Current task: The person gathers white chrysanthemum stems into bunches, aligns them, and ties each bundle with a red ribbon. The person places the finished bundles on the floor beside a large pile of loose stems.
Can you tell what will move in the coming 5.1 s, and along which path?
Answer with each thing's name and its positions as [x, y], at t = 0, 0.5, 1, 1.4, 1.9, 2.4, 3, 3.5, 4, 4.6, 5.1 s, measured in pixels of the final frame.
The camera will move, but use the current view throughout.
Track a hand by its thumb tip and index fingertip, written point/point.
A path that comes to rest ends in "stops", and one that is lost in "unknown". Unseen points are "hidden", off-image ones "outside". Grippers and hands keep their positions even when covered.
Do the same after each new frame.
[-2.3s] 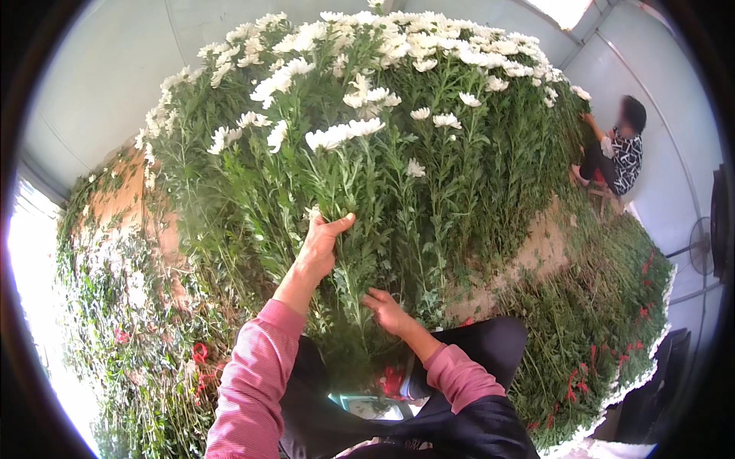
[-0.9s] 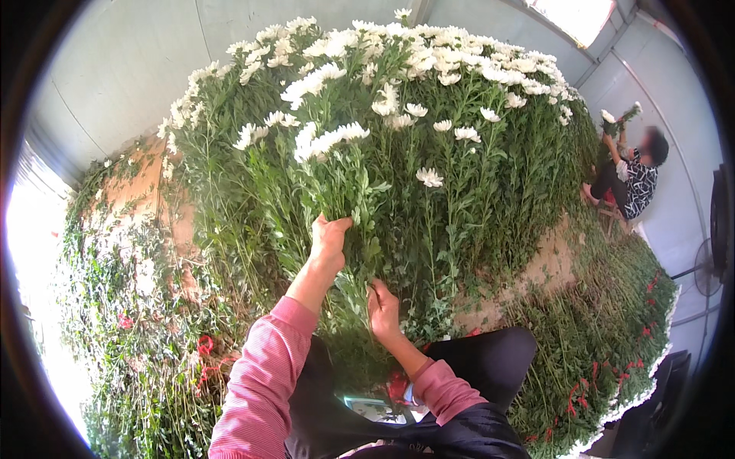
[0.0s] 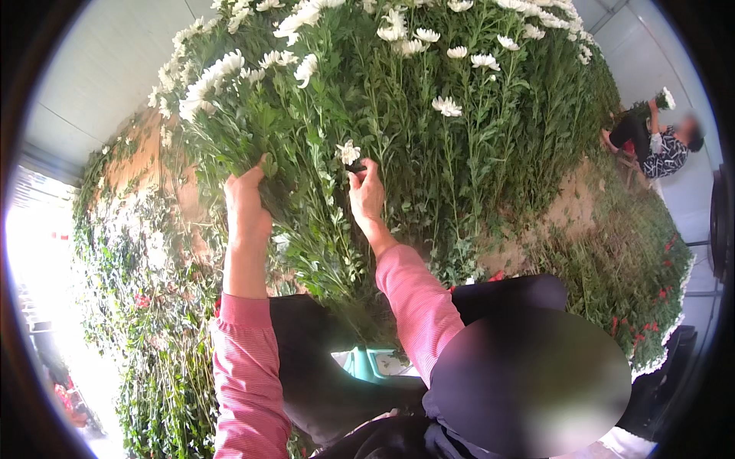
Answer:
bunch of white chrysanthemums: [253, 166] [261, 161] [255, 179] [244, 195] [302, 167] [340, 170] [326, 157] [350, 149] [327, 145] [335, 146] [337, 144]
short white chrysanthemum stem: [348, 154] [398, 173] [423, 285] [468, 289] [515, 269] [432, 268] [398, 275] stops
left hand: [257, 165]/[268, 155] [265, 159]/[272, 150] [248, 163]/[259, 155] [232, 176]/[247, 172] [302, 163]/[313, 154] [354, 160]/[362, 155] [336, 159]/[342, 149] [362, 156]/[364, 145] [330, 157]/[335, 148] [340, 159]/[334, 151] [351, 155]/[352, 142]
right hand: [350, 175]/[365, 156] [406, 172]/[397, 170] [421, 283]/[421, 285] [468, 283]/[474, 282] [523, 251]/[516, 251] [446, 255]/[438, 257] [456, 183]/[458, 179] [463, 170]/[461, 165] [476, 162]/[475, 158] [463, 167]/[460, 170] [463, 178]/[458, 178]

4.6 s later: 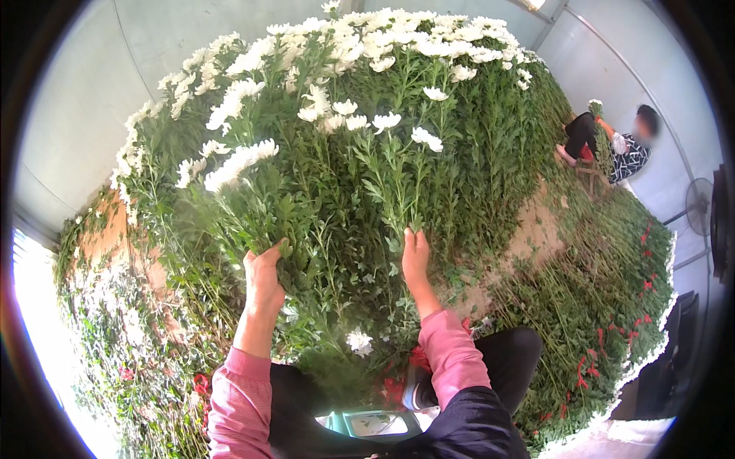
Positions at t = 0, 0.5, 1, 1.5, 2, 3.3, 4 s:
bunch of white chrysanthemums: [273, 235] [275, 233] [269, 234] [292, 234] [282, 240] [247, 259] [231, 253]
left hand: [279, 247]/[274, 239] [289, 243]/[289, 229] [283, 232]/[279, 220] [287, 226]/[289, 222] [289, 237]/[280, 233] [249, 243]/[253, 236] [241, 240]/[239, 238]
right hand: [408, 230]/[407, 232] [406, 244]/[402, 243] [403, 256]/[404, 249] [340, 286]/[340, 268] [418, 176]/[422, 172] [290, 294]/[283, 277] [410, 217]/[433, 200]

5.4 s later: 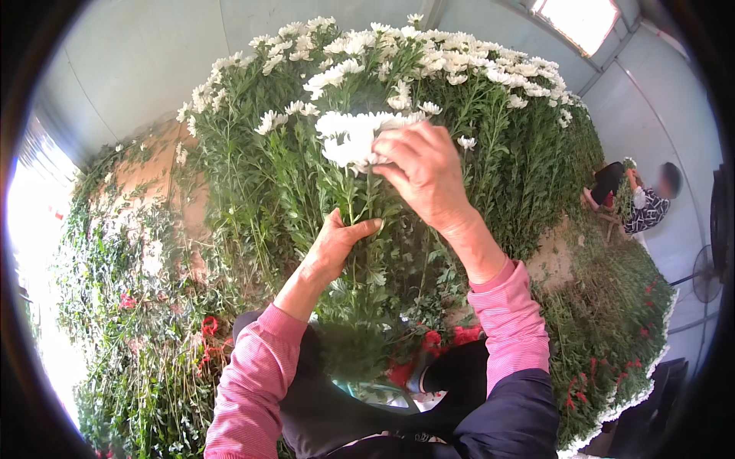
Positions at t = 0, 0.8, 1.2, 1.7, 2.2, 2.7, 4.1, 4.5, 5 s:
bunch of white chrysanthemums: [356, 212] [273, 242] [270, 243] [268, 251] [288, 232] [334, 208] [385, 231] [388, 220] [294, 225]
short white chrysanthemum stem: [381, 318] [381, 318] [395, 342] hidden hidden hidden hidden hidden hidden
long leafy chrysanthemum stem: hidden hidden hidden hidden [516, 260] [493, 237] [430, 259] [406, 242] hidden
left hand: [378, 221]/[376, 212] [260, 205]/[278, 216] [257, 208]/[276, 218] [255, 208]/[273, 217] [274, 196]/[295, 204] [323, 176]/[340, 190] [390, 204]/[396, 210] [399, 216]/[400, 202] [285, 197]/[295, 203]
right hand: [379, 171]/[379, 151] [390, 283]/[391, 282] [397, 337]/[398, 334] [379, 352]/[379, 352] [563, 246]/[550, 246] [562, 269]/[549, 263] [444, 210]/[428, 219] [402, 194]/[402, 187] [425, 212]/[430, 208]

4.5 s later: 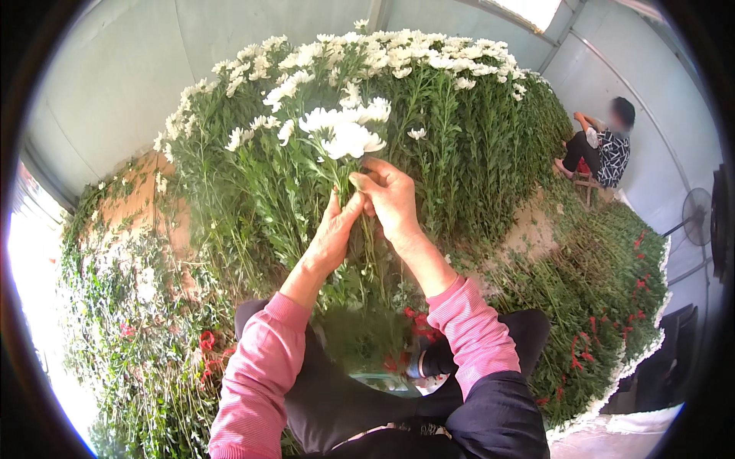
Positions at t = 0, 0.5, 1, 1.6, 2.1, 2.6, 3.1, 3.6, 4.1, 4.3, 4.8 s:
bunch of white chrysanthemums: [348, 201] [269, 220] [277, 206] [284, 198] [287, 201] [293, 198] [292, 190] [288, 187] [284, 196] [283, 207] [270, 213]
left hand: [357, 195]/[358, 184] [257, 196]/[268, 201] [275, 186]/[281, 185] [286, 184]/[290, 183] [296, 184]/[294, 185] [286, 178]/[285, 177] [274, 181]/[282, 184] [277, 183]/[291, 184] [272, 185]/[284, 185] [291, 193]/[287, 193] [280, 206]/[287, 206]
right hand: [356, 175]/[357, 170] [392, 198]/[397, 194] [409, 175]/[406, 177] [365, 174]/[375, 175] [373, 165]/[366, 156] [333, 174]/[336, 168] [310, 213]/[314, 201] [306, 212]/[313, 205] [314, 229]/[319, 209] [311, 232]/[314, 212] [400, 200]/[403, 200]

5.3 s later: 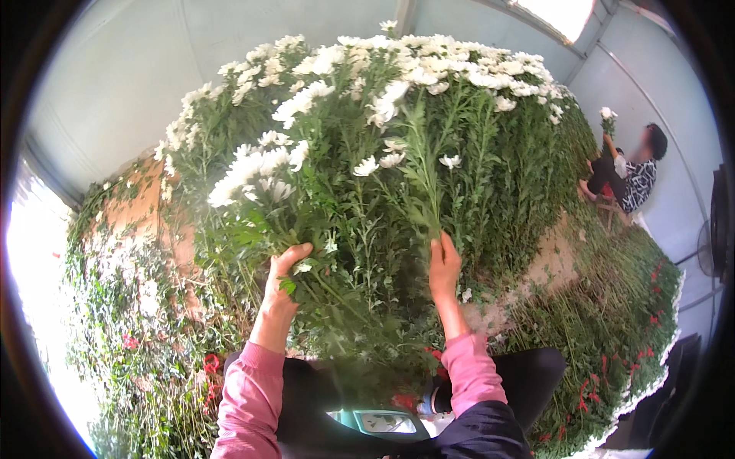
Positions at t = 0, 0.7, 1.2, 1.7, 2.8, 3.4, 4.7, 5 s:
bunch of white chrysanthemums: [296, 255] [315, 264] [615, 286] [380, 402] [315, 396] [315, 408] [283, 414] [278, 396]
bundle of red ribbons: [436, 361] [436, 361] [436, 361] [436, 361] [454, 372] [459, 385] [565, 326] [500, 374]
left hand: [302, 244]/[317, 246] [336, 268]/[345, 250] [588, 340]/[584, 248] [351, 428]/[342, 400] [326, 422]/[324, 418] [320, 423]/[319, 428] [293, 422]/[286, 427] [286, 408]/[274, 419]
right hand: [437, 241]/[439, 229] [375, 328]/[372, 309] [683, 272]/[691, 215] [430, 405]/[431, 379] [436, 360]/[438, 359] [471, 352]/[474, 339] [565, 345]/[568, 336] [476, 401]/[475, 386]

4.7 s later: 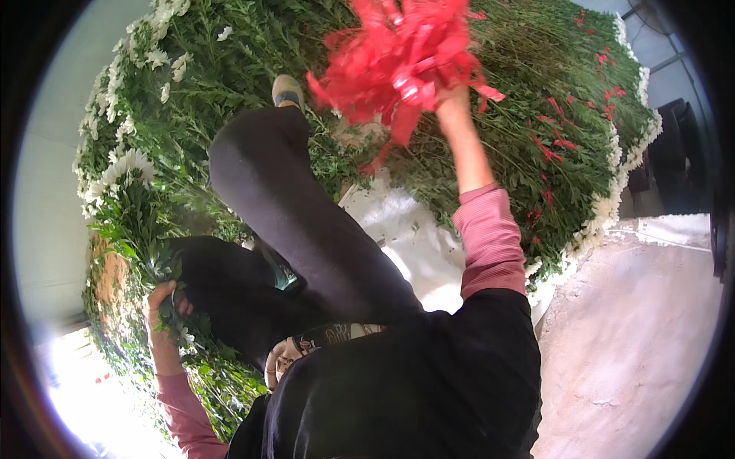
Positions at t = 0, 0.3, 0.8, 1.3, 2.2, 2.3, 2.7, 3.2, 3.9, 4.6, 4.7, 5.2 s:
bunch of white chrysanthemums: [155, 275] [155, 267] [167, 245] [170, 247] [193, 230] [192, 228] [131, 247] [146, 191] [247, 232] [256, 213] [244, 224] [242, 211]
bundle of red ribbons: [400, 57] [330, 139] [344, 162] stops
single red ribbon: hidden hidden hidden hidden [514, 65] [471, 41] [239, 88] [188, 156] [255, 181] [263, 178] [249, 183] [232, 169]
left hand: [164, 280]/[171, 291] [167, 275]/[168, 291] [174, 260]/[176, 275] [181, 259]/[183, 270] [202, 244]/[207, 232] [203, 244]/[207, 228] [139, 262]/[155, 239] [155, 160]/[185, 177] [262, 186]/[272, 195] [257, 201]/[264, 203] [237, 193]/[252, 196] [233, 183]/[245, 181]
right hand: [426, 77]/[424, 67] [340, 184]/[332, 170] [462, 250]/[471, 235] [455, 204]/[460, 184] [552, 48]/[537, 43] [506, 33]/[493, 33] [286, 48]/[272, 79] [204, 109]/[215, 141] [256, 133]/[249, 157] [248, 165]/[246, 170] [250, 159]/[245, 166] [238, 185]/[233, 163]

